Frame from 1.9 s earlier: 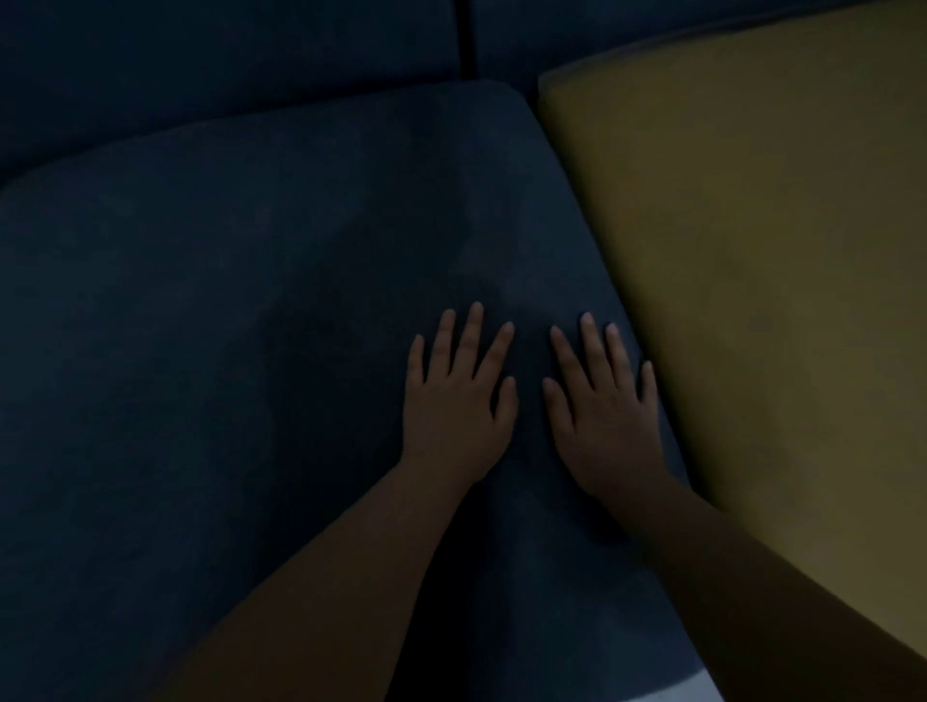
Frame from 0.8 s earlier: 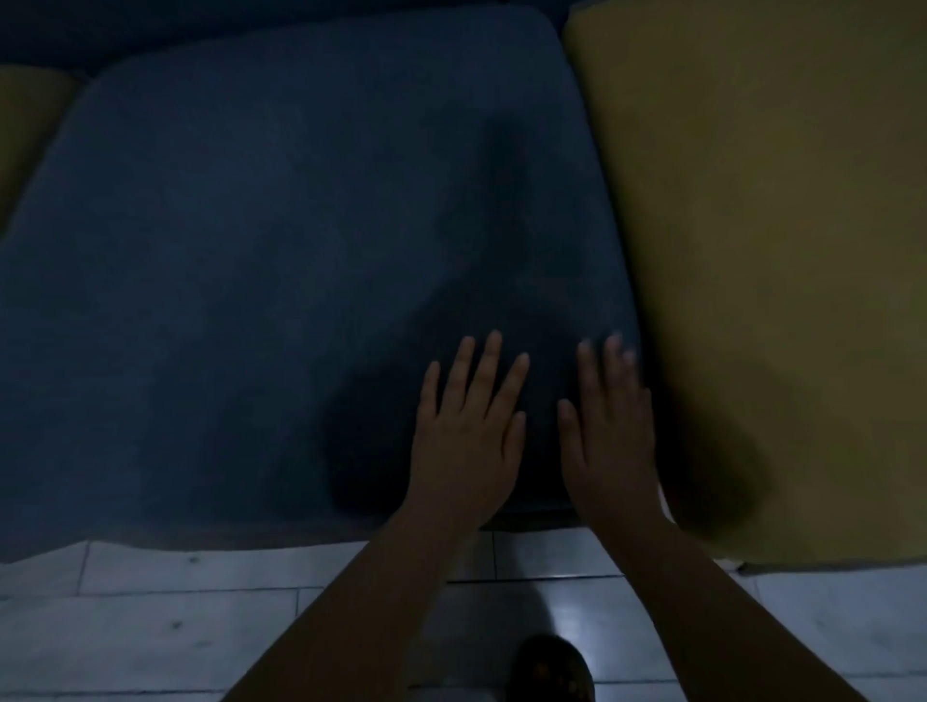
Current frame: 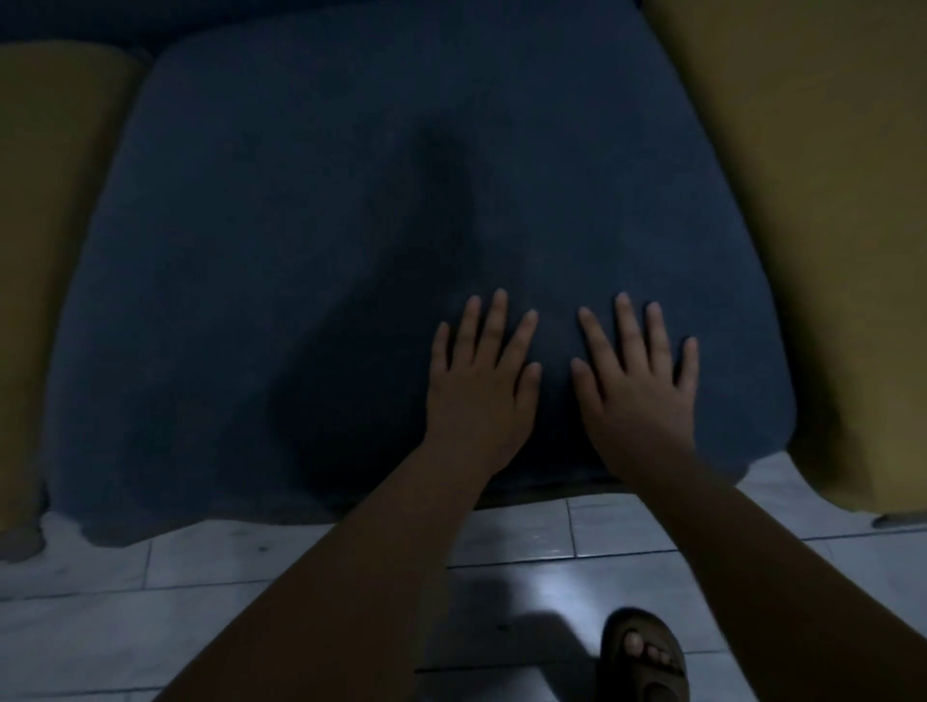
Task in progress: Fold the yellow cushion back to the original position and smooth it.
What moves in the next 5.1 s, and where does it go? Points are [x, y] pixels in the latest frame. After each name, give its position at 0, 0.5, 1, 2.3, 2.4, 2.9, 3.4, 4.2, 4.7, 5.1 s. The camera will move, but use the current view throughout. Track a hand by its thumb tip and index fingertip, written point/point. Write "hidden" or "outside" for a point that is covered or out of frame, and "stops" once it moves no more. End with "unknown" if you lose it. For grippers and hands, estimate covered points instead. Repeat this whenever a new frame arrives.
left hand: [534, 365]/[527, 315] [294, 411]/[289, 357] [106, 414]/[84, 359] [93, 457]/[89, 412] [102, 480]/[92, 433] [195, 460]/[142, 409] [338, 458]/[321, 396] [353, 512]/[319, 447] [380, 508]/[364, 461] [357, 511]/[370, 479]
right hand: [578, 366]/[589, 317] [344, 391]/[357, 342] [151, 413]/[152, 344] [109, 452]/[116, 392] [124, 470]/[122, 409] [256, 463]/[234, 398] [391, 443]/[387, 375] [441, 516]/[451, 440] [459, 504]/[407, 467] [433, 503]/[398, 478]

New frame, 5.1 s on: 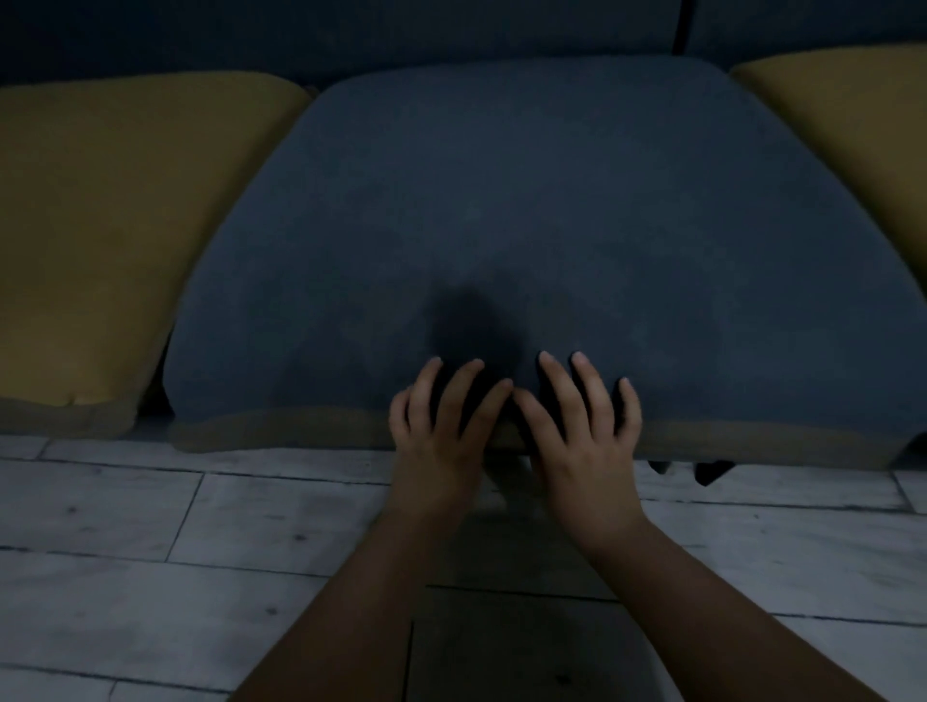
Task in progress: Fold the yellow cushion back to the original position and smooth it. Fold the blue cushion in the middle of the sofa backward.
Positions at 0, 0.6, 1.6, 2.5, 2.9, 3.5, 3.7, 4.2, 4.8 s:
blue seat cushion with beige underside: [536, 232] [534, 231] [577, 23] outside outside outside outside [567, 29] [518, 195]
left hand: [466, 420]/[494, 371] [498, 400]/[483, 421] unknown
right hand: [543, 431]/[524, 375] [533, 420]/[535, 428] unknown

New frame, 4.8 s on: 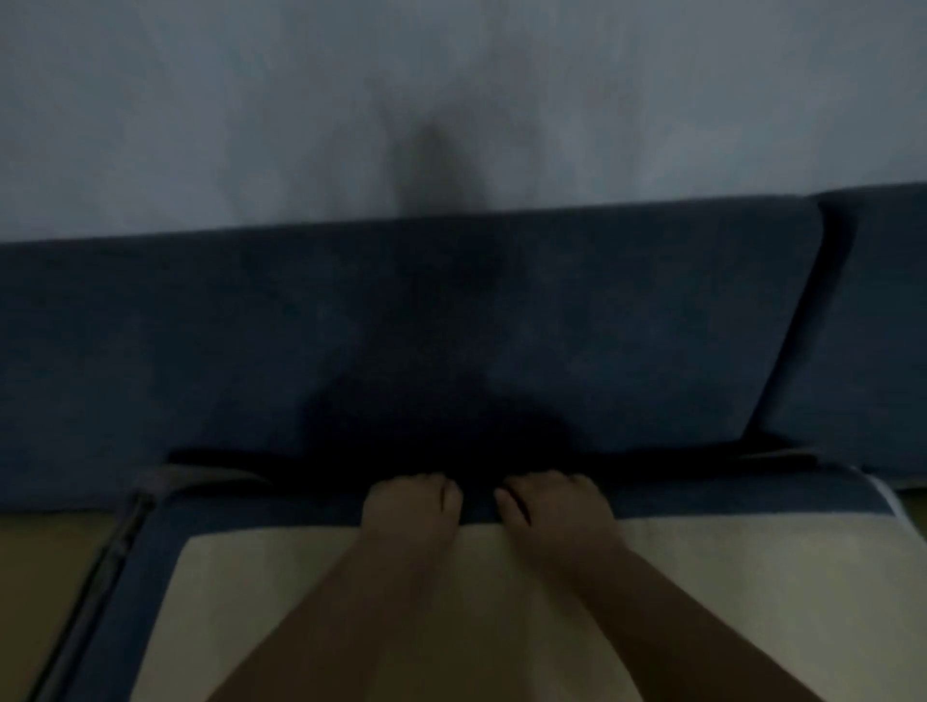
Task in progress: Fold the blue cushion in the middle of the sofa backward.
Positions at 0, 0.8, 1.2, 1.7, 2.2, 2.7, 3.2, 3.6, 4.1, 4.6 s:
blue seat cushion with beige underside: [514, 630] outside outside outside stops
left hand: [449, 481]/[439, 488] [468, 495]/[462, 503] [450, 528]/[449, 494] [198, 502]/[196, 452] [266, 558]/[258, 515] [349, 556]/[341, 503] [466, 550]/[462, 494] [489, 556]/[484, 498] [594, 565]/[588, 509] [756, 583]/[745, 524]
right hand: [491, 481]/[496, 481] [504, 504]/[514, 501] [491, 526]/[504, 490] [255, 512]/[264, 458] [284, 561]/[293, 510] [397, 538]/[407, 491] [506, 541]/[514, 487] [530, 547]/[533, 491] [629, 550]/[635, 496] [785, 566]/[790, 514]

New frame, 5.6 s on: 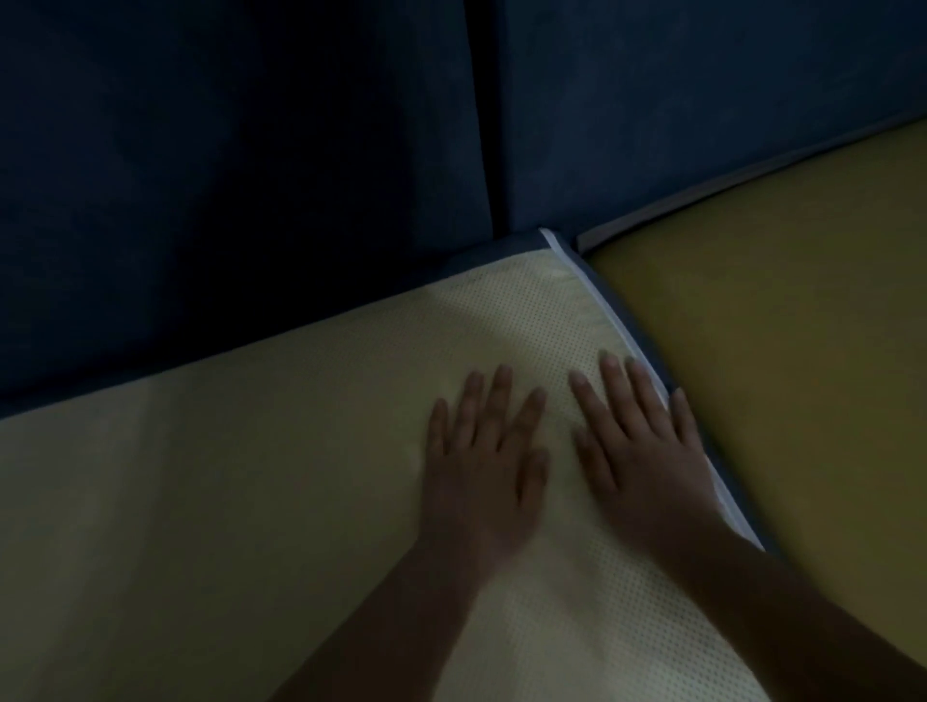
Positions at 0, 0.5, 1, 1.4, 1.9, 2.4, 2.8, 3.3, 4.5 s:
left hand: [546, 444]/[537, 382] [490, 467]/[488, 399] [377, 523]/[378, 455] [264, 584]/[273, 518] outside outside outside outside outside
right hand: [589, 425]/[590, 361] [513, 466]/[516, 391] [441, 502]/[449, 424] [267, 578]/[289, 496] [46, 683]/[100, 594] outside outside outside outside

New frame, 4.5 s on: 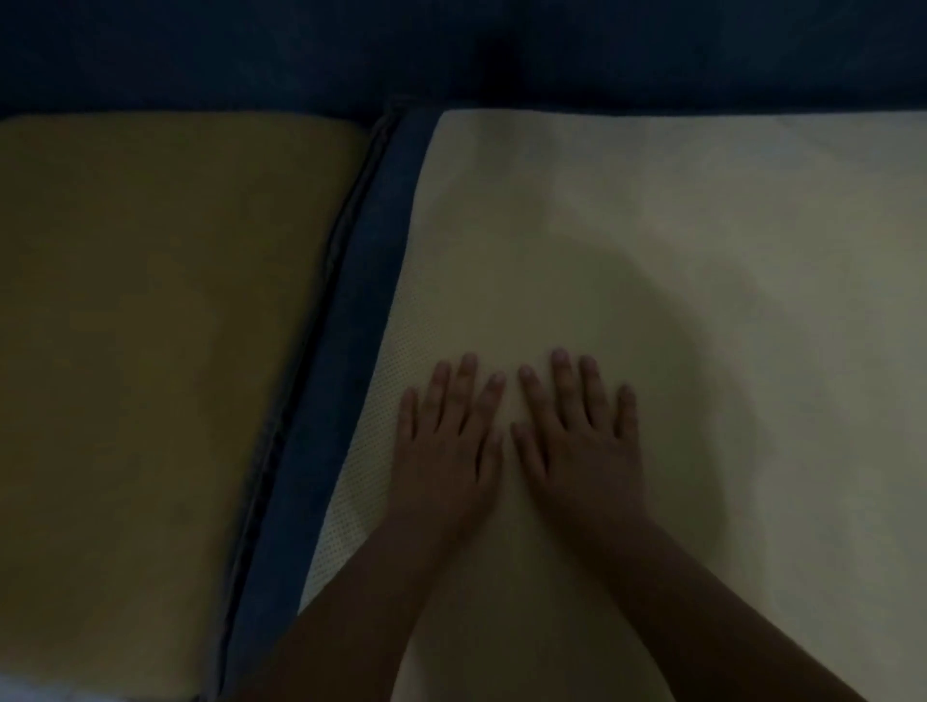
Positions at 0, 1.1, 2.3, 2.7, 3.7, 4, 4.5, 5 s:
left hand: [496, 429]/[491, 374] [926, 482]/[916, 415] outside outside outside/[844, 671] outside/[865, 680] [592, 674]/[596, 593] [361, 656]/[361, 577]
right hand: [523, 429]/[531, 375] outside outside outside outside/[909, 670] outside/[910, 660] [648, 697]/[657, 611] [436, 683]/[452, 596]

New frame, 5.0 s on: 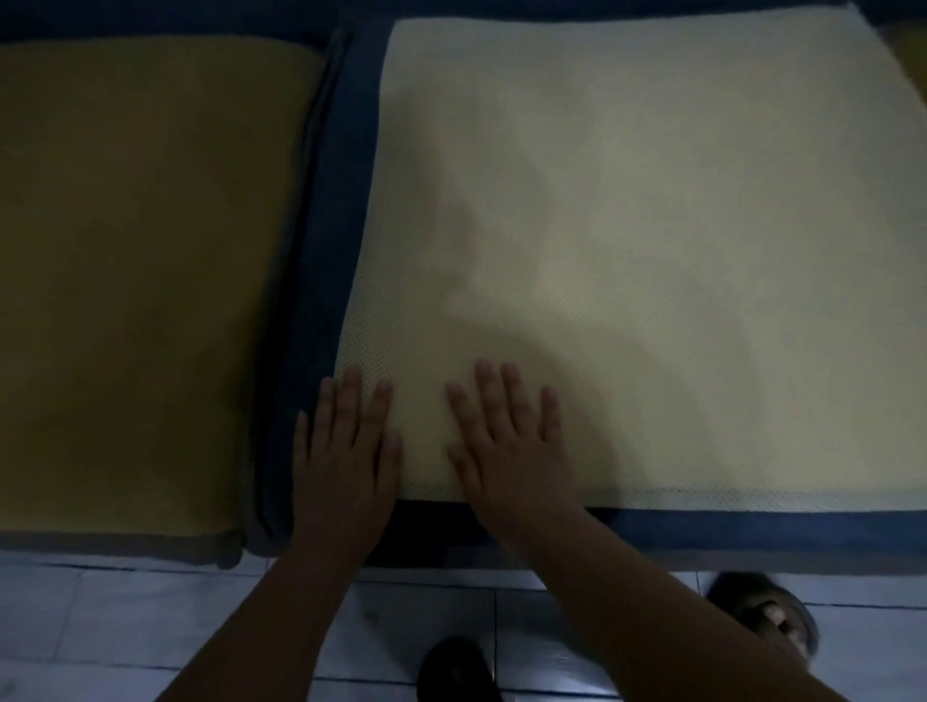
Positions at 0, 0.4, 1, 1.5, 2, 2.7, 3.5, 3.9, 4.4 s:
left hand: [388, 433]/[377, 385] [349, 412]/[336, 353] [355, 419]/[343, 371] [355, 414]/[347, 373] [383, 496]/[330, 424] [533, 491]/[529, 433] [693, 551]/[713, 480] [613, 578]/[688, 553] [642, 565]/[648, 542]
right hand: [455, 437]/[459, 378] [412, 410]/[415, 342] [386, 436]/[391, 383] [387, 433]/[390, 381] [431, 438]/[416, 391] [577, 484]/[585, 422] [734, 544]/[756, 471] [697, 571]/[700, 531] [714, 557]/[706, 531]

